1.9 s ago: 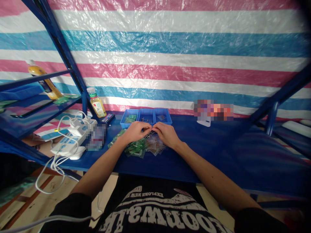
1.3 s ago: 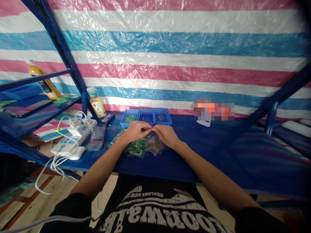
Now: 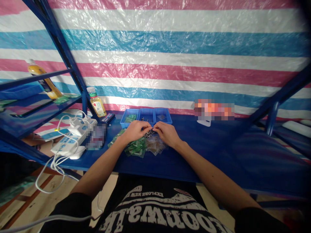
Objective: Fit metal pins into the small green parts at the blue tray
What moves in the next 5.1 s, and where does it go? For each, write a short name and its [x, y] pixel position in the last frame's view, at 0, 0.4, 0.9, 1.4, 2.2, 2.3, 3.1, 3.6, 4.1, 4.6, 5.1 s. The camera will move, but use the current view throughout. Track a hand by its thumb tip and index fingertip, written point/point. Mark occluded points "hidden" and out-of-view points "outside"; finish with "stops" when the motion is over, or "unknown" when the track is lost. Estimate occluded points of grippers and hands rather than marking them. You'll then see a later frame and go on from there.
small metal pin: [152, 129] [152, 128] [153, 127] [153, 126] [147, 119] [146, 119] hidden hidden hidden hidden hidden
left hand: [151, 129]/[150, 131] [151, 129]/[152, 131] [152, 129]/[153, 129] [151, 128]/[152, 129] [146, 120]/[145, 118] [145, 121]/[146, 117] [151, 128]/[153, 127] [152, 129]/[152, 128] [152, 130]/[152, 131] stops
right hand: [154, 129]/[154, 131] [153, 129]/[153, 131] [155, 127]/[154, 129] [156, 126]/[154, 128] [159, 123]/[159, 122] [159, 124]/[158, 124] [159, 131]/[158, 133] [156, 127]/[154, 129] [154, 129]/[152, 128] [154, 129]/[153, 130] [154, 129]/[153, 131]

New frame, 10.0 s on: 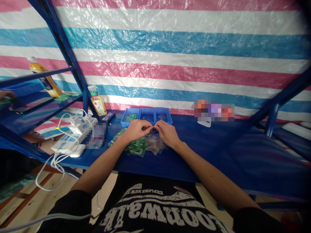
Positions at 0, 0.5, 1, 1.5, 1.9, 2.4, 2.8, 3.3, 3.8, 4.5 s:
left hand: [152, 128]/[152, 130] [152, 127]/[152, 128] [148, 122]/[148, 123] [141, 120]/[141, 120] [140, 119]/[142, 120] [142, 118]/[143, 119] [143, 119]/[144, 119] stops
right hand: [156, 126]/[155, 129] [156, 126]/[156, 128] [160, 123]/[159, 122] [161, 126]/[158, 121] [161, 126]/[158, 120] [162, 126]/[158, 120] [158, 128]/[153, 127] [156, 132]/[153, 133] [153, 132]/[152, 135] [164, 124]/[160, 120]

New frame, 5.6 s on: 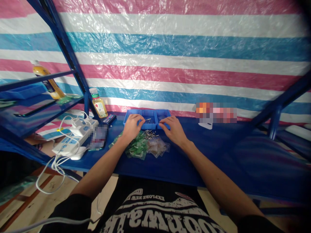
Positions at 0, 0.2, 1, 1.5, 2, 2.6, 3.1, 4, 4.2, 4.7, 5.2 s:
small metal pin: hidden hidden [155, 128] [153, 127] [154, 127] [147, 120] hidden hidden hidden hidden hidden
left hand: [145, 121]/[145, 122] [151, 126]/[151, 126] [152, 129]/[154, 130] [152, 128]/[152, 129] [152, 129]/[152, 131] [145, 121]/[146, 119] [150, 125]/[153, 125] [154, 131]/[153, 132] stops
right hand: [160, 125]/[159, 124] [156, 129]/[154, 127] [157, 128]/[155, 129] [160, 125]/[158, 128] [161, 125]/[159, 129] [156, 134]/[157, 135] [159, 145]/[158, 138] [156, 131]/[155, 130] stops

